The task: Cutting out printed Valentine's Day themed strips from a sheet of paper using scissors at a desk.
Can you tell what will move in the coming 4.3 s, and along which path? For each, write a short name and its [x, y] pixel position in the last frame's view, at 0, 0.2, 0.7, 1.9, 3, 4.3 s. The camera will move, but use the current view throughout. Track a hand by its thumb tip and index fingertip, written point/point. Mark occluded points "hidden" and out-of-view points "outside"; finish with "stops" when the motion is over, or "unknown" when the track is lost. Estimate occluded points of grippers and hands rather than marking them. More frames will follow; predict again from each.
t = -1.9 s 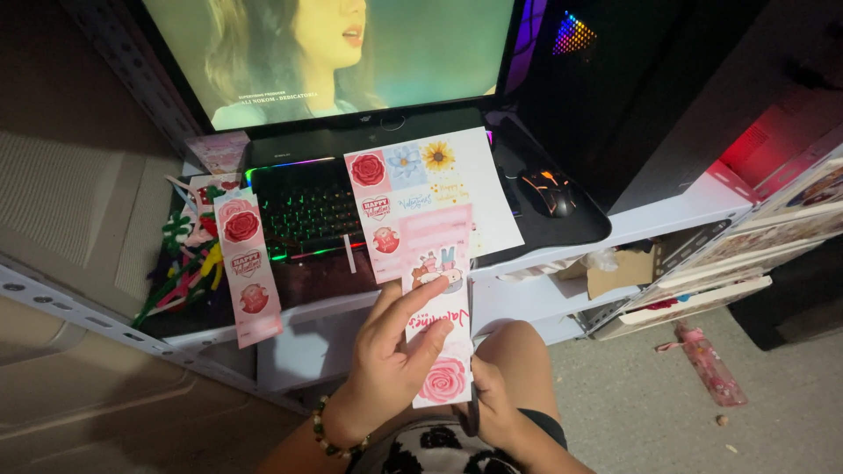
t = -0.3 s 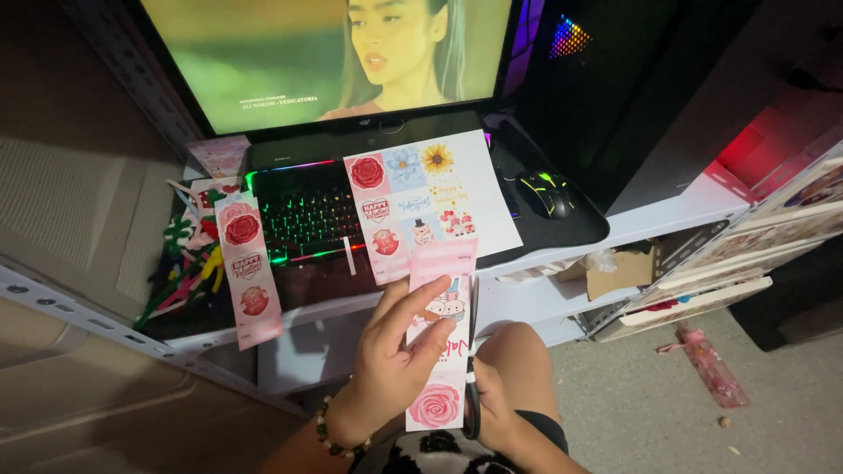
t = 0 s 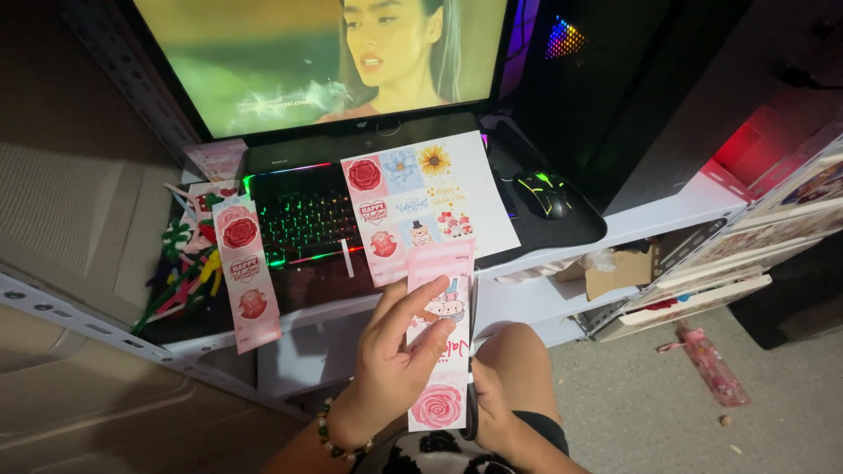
black-handled scissors: [472, 371] [473, 369] [476, 367] [474, 363] [473, 352] [471, 366]

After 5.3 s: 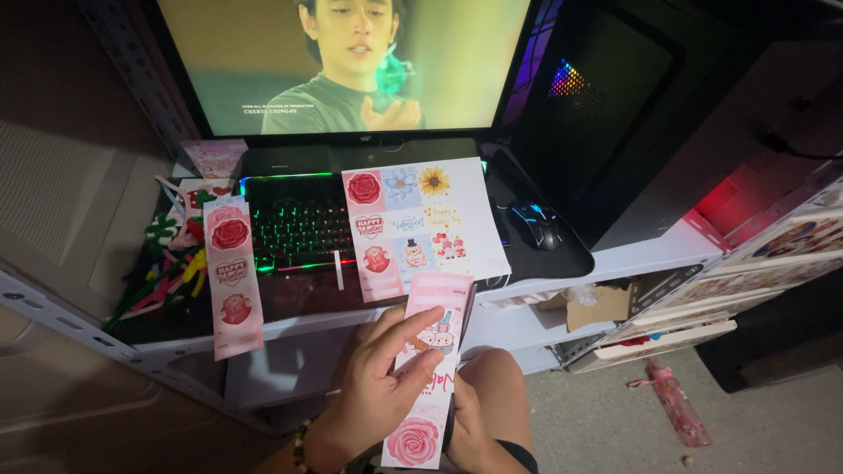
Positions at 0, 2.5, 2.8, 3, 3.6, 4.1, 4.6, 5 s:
pink rose Valentine's strip: [427, 370] hidden [481, 436] [509, 435] [458, 461] [441, 441] [428, 425] [430, 425]
black-handled scissors: [452, 395] hidden [562, 419] [622, 413] [599, 432] [607, 397] [587, 384] [577, 380]

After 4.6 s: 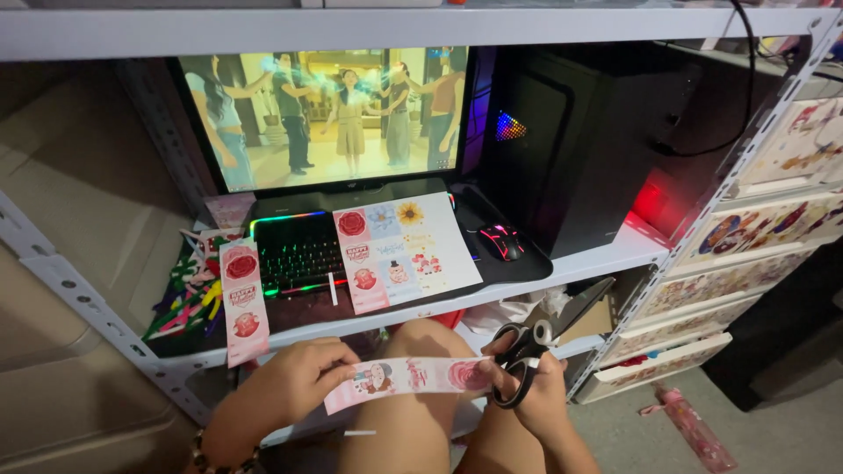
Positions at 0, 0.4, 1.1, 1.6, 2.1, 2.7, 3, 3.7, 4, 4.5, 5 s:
pink rose Valentine's strip: [408, 377] [411, 380] [362, 290] [356, 268] [355, 250] [246, 266] [225, 267] [232, 254] stops
black-handled scissors: [537, 340] [529, 337] [487, 293] [441, 321] [430, 339] [406, 357] [412, 353] [423, 367] [409, 368] [418, 358] [436, 369]
printed Valentine's sheet: [404, 250] [404, 250] [404, 250] [404, 250] [404, 250] [404, 250] [404, 250] [404, 250] [401, 235] [398, 209] [416, 192]
left hand: [354, 371]/[358, 378] [391, 384]/[400, 366] [362, 295]/[364, 284] [354, 280]/[354, 270] [353, 260]/[347, 247] [238, 261]/[213, 238] [219, 259]/[204, 244] [374, 291]/[344, 265] [371, 287]/[360, 250] [376, 273]/[373, 238] [391, 277]/[380, 231]
right hand: [484, 359]/[493, 354] [481, 365]/[490, 351] [449, 325]/[457, 319] [417, 357]/[425, 351] [410, 374]/[417, 367] [391, 394]/[398, 383] [397, 391]/[400, 380] [428, 402]/[413, 393] [427, 395]/[407, 407] [420, 395]/[403, 391] unknown

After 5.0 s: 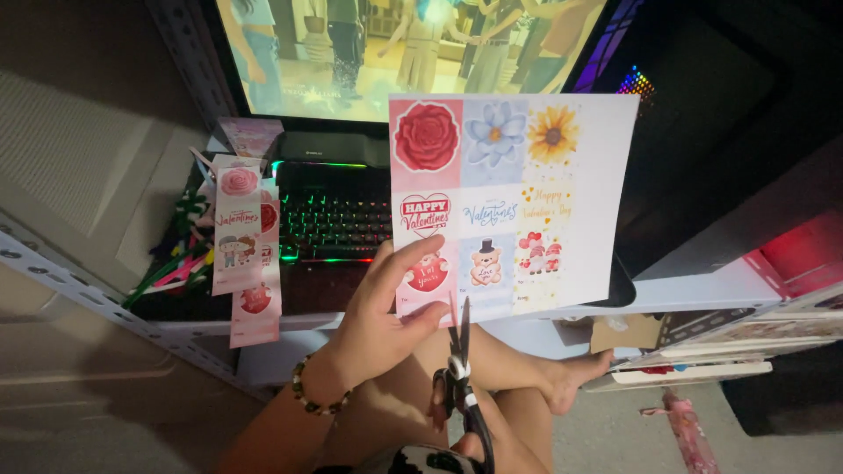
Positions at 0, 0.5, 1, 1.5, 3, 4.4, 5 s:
printed Valentine's sheet: [507, 208] [525, 206] [523, 208] [526, 209] stops
left hand: [441, 305]/[439, 243] [450, 308]/[448, 245] [449, 313]/[447, 250] [450, 315]/[448, 252] [452, 321]/[450, 256] stops

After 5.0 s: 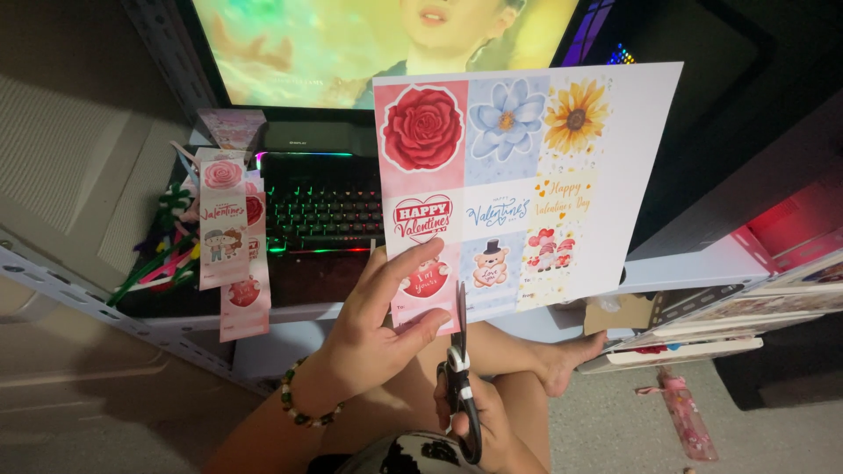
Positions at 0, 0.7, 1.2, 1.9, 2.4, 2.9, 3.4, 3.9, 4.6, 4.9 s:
printed Valentine's sheet: [519, 198] [495, 199] [471, 211] [501, 229] [506, 235] [516, 245] [538, 255] [524, 253] [539, 282] [536, 283]
left hand: [442, 313]/[432, 247] [444, 315]/[432, 247] [433, 283]/[429, 221] [440, 303]/[442, 234] [443, 309]/[444, 241] [450, 317]/[454, 250] [458, 324]/[466, 260] [459, 327]/[465, 260] [462, 312]/[472, 259] [460, 313]/[469, 258]
right hand: [464, 422]/[439, 401] [460, 418]/[445, 406] [457, 416]/[442, 406] [459, 421]/[441, 404] [458, 420]/[438, 403] [569, 369]/[519, 393] [467, 420]/[444, 400] [465, 418]/[447, 406] [451, 403]/[435, 379] [450, 404]/[433, 378]

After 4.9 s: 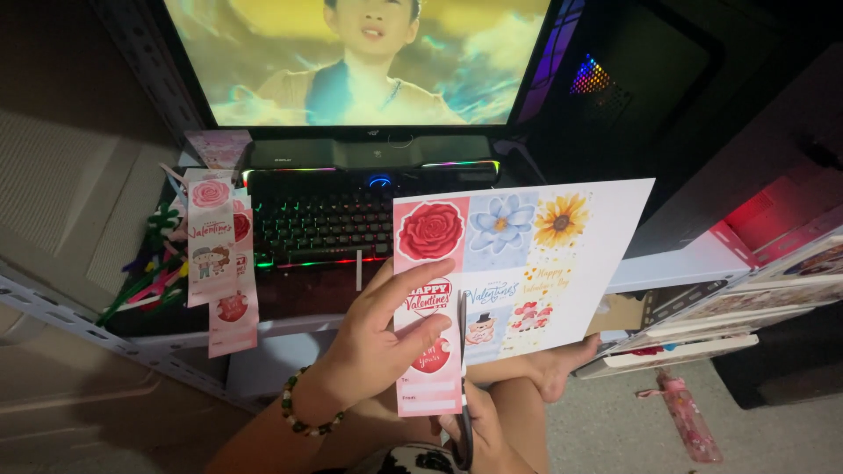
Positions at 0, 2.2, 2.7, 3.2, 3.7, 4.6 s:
black-handled scissors: [464, 379] hidden [458, 386] [474, 382] [477, 386] [481, 388]
printed Valentine's sheet: [514, 286] [497, 297] [489, 305] [506, 305] [520, 315] [530, 328]
left hand: [443, 318]/[448, 264] [450, 341]/[459, 286] [428, 282]/[479, 275] [445, 283]/[500, 274] [451, 281]/[506, 275] [454, 303]/[512, 299]

